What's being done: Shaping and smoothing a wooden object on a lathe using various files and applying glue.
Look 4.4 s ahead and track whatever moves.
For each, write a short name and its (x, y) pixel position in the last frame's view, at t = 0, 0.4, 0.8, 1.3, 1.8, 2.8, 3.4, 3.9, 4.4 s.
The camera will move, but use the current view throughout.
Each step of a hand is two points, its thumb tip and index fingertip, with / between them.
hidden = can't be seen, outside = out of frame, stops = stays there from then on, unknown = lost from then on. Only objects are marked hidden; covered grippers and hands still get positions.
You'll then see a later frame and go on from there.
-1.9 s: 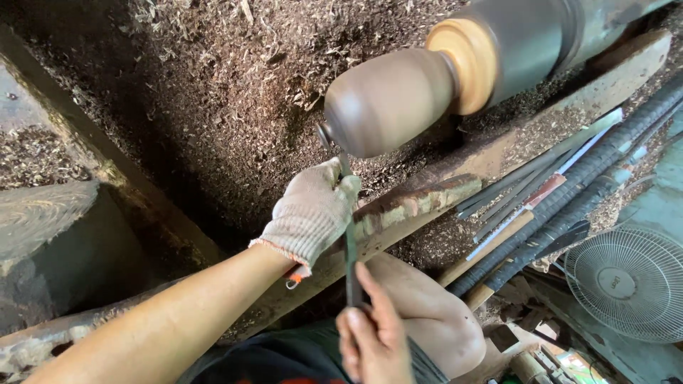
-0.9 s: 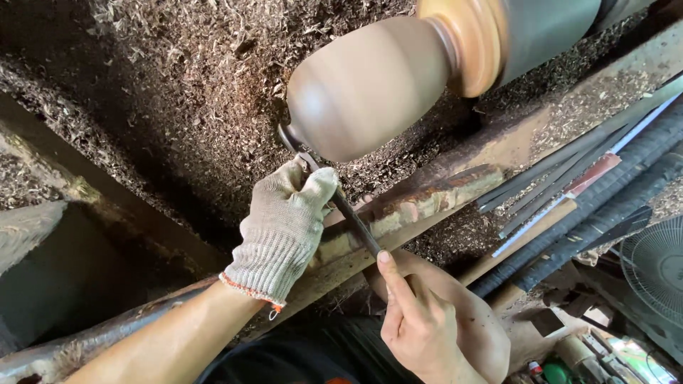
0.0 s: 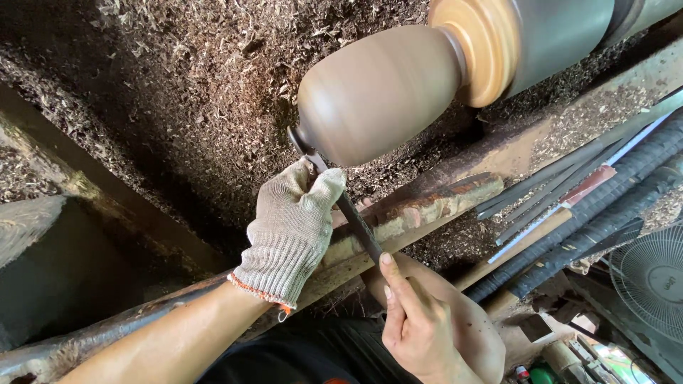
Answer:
flat steel turning chisel: (361, 228) (363, 228) (361, 231) (360, 223) (360, 225) (362, 223) (341, 244) stops
left hand: (337, 173)/(344, 182) (341, 172)/(342, 183) (331, 177)/(339, 182) (341, 167)/(344, 177) (342, 167)/(343, 181) (344, 167)/(343, 184) (338, 167)/(346, 175) (336, 162)/(346, 166) (335, 158)/(339, 172)
right hand: (392, 288)/(388, 254) (391, 290)/(389, 256) (392, 292)/(388, 259) (391, 294)/(386, 260) (389, 291)/(387, 259) (393, 288)/(388, 257) (343, 321)/(354, 274) (346, 314)/(358, 271) (347, 309)/(357, 269)

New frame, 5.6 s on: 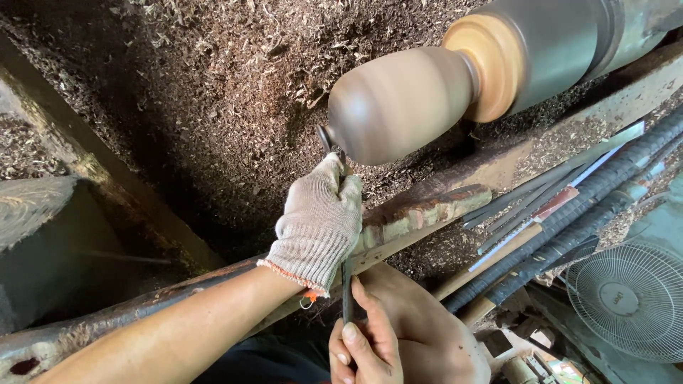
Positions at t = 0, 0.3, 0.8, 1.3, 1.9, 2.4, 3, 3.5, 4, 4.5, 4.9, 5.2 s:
flat steel turning chisel: (347, 262) (351, 262) (437, 315) (522, 269) hidden hidden hidden hidden hidden hidden hidden hidden
rounded wooden vase workpiece: (399, 106) (399, 106) (399, 106) (399, 106) (399, 106) (399, 106) (388, 166) (398, 158) (395, 158) (394, 154) (391, 150) (387, 146)
left hand: (355, 176)/(353, 179) (360, 176)/(353, 180) (312, 136)/(312, 135) (290, 114)/(297, 110) (347, 198)/(312, 173) (323, 218)/(300, 168) (272, 147)/(277, 123) (303, 203)/(275, 160) (357, 330)/(317, 290) (347, 321)/(327, 273) (345, 311)/(334, 280) (342, 302)/(339, 280)
right hand: (347, 332)/(356, 285) (349, 330)/(358, 283) (444, 379)/(430, 339) (496, 282)/(509, 274) outside unknown

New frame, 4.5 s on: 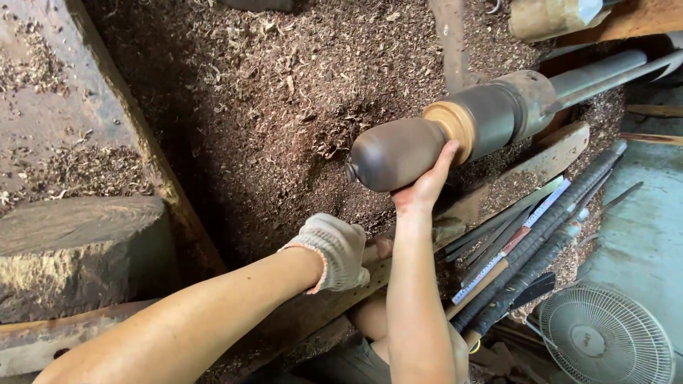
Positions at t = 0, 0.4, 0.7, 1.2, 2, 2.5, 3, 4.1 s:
rounded wooden vase workpiece: (396, 154) (393, 150) (389, 148) (385, 139) (392, 138) (365, 128) (394, 129) (394, 129)
left hand: (365, 277)/(345, 247) (363, 270)/(350, 253) (360, 263)/(354, 253) (351, 247)/(379, 234) (353, 245)/(375, 231) (354, 248)/(354, 240) (365, 270)/(345, 243) (80, 142)/(49, 49)
right hand: (460, 145)/(424, 128) (460, 141)/(422, 123) (456, 137)/(420, 120) (450, 130)/(416, 115) (462, 126)/(432, 104) (378, 142)/(426, 120) (494, 96)/(499, 84) (144, 69)/(117, 27)

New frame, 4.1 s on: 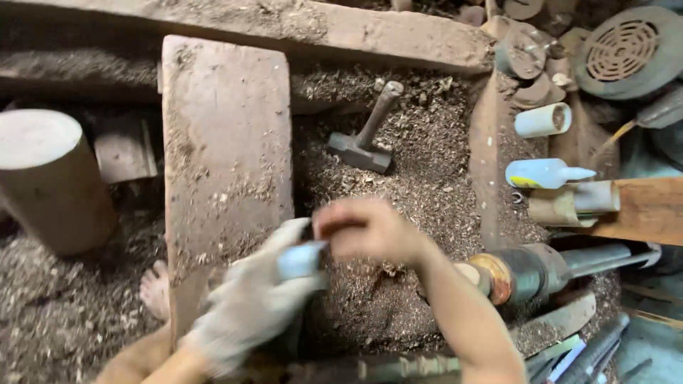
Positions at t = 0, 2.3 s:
rounded wooden vase workpiece: (465, 279) (445, 274)
right hand: (337, 233)/(328, 208) (417, 286)/(433, 266)

